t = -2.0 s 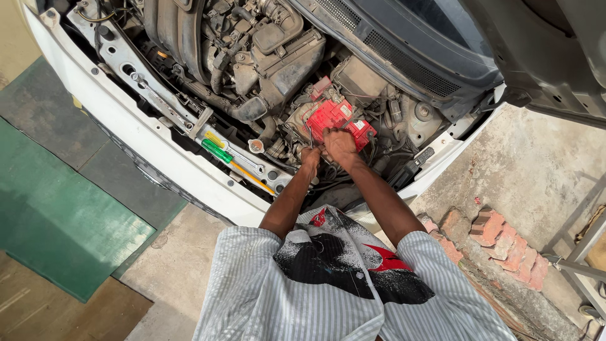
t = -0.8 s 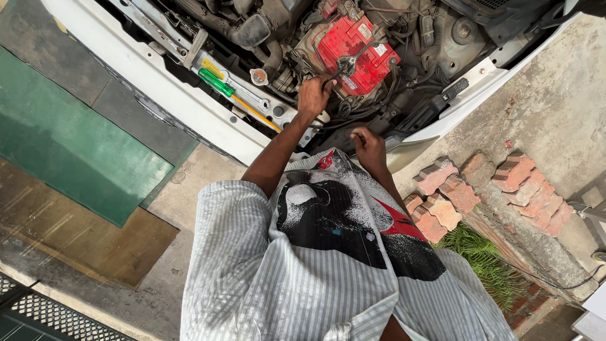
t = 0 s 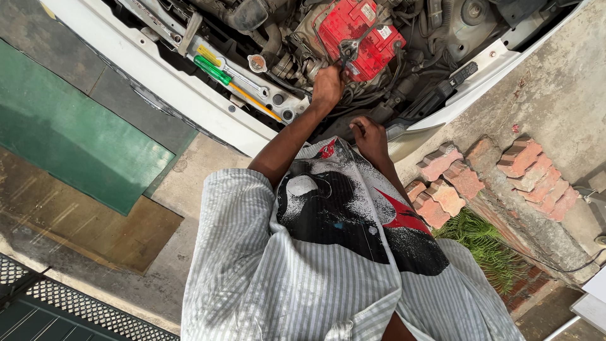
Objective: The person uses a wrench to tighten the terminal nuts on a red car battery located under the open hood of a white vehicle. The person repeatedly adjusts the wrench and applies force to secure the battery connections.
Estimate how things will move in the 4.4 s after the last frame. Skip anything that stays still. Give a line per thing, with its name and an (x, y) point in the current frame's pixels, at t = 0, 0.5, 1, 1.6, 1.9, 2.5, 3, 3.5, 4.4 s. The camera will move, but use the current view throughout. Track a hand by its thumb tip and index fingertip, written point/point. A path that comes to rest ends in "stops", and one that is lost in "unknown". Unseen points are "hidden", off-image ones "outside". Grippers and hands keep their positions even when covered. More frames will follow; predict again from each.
dark metal wrench: (340, 68) (343, 71) (323, 59) (327, 61) (341, 67) (343, 67) (351, 69) (349, 70) (322, 46)
left hand: (344, 72)/(340, 74) (351, 71)/(348, 80) (330, 62)/(324, 62) (332, 63)/(329, 67) (347, 69)/(347, 72) (348, 67)/(347, 70) (354, 65)/(361, 76) (351, 64)/(358, 77) (322, 51)/(313, 35)

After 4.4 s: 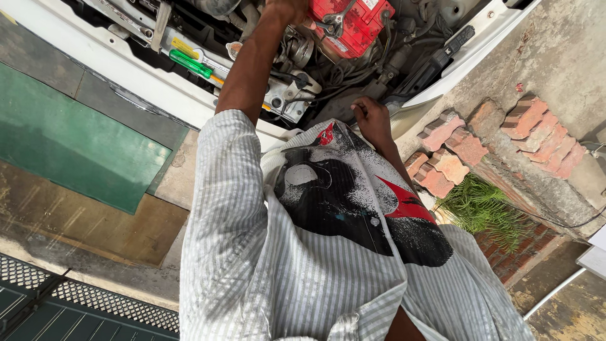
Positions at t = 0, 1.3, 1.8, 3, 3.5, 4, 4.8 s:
dark metal wrench: (313, 22) (344, 47) (339, 47) (323, 43) (338, 49) (352, 52) (351, 49)
left hand: (314, 28)/(303, 10) (347, 39)/(349, 41) (342, 39)/(347, 55) (329, 40)/(315, 46) (341, 45)/(342, 56) (354, 45)/(360, 55) (352, 43)/(359, 51)

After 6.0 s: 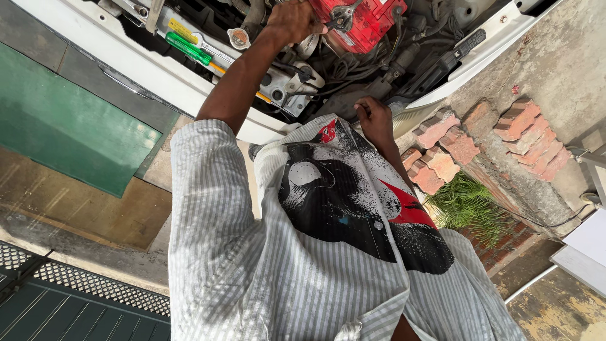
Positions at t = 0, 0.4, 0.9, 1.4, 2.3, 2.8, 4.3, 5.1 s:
dark metal wrench: (319, 27) (327, 31) (338, 36) (351, 47) (353, 45) (324, 40) (350, 48) (335, 45)

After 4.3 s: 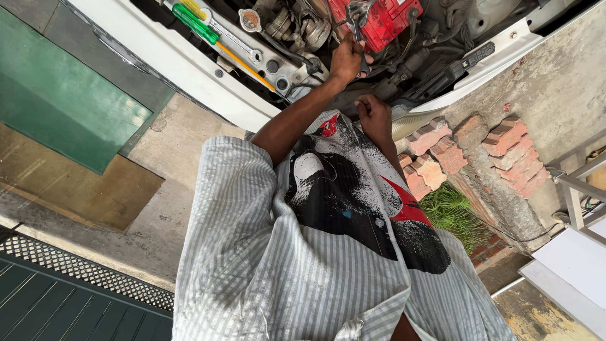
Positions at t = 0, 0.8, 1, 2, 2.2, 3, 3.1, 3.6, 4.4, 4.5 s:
dark metal wrench: (359, 44) (344, 38) (333, 23) (365, 47) (369, 40) (369, 40) (370, 39) (350, 39) (340, 10) (345, 13)
left hand: (363, 40)/(361, 46) (349, 32)/(350, 37) (342, 21)/(335, 20) (370, 42)/(363, 40) (373, 35)/(367, 33) (372, 33)/(373, 38) (372, 32)/(373, 37) (355, 35)/(352, 53) (337, 16)/(330, 5) (345, 19)/(341, 7)

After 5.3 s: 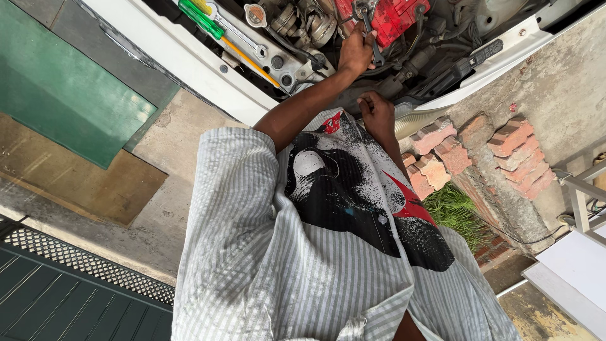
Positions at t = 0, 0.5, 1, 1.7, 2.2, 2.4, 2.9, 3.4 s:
dark metal wrench: (371, 39) (372, 34) (373, 38) (371, 42) (358, 45) (340, 23) (343, 24) (346, 25)
left hand: (375, 32)/(369, 32) (374, 30)/(372, 32) (371, 31)/(371, 27) (373, 33)/(371, 38) (364, 26)/(363, 40) (353, 19)/(340, 34) (346, 18)/(330, 23) (351, 9)/(355, 18)

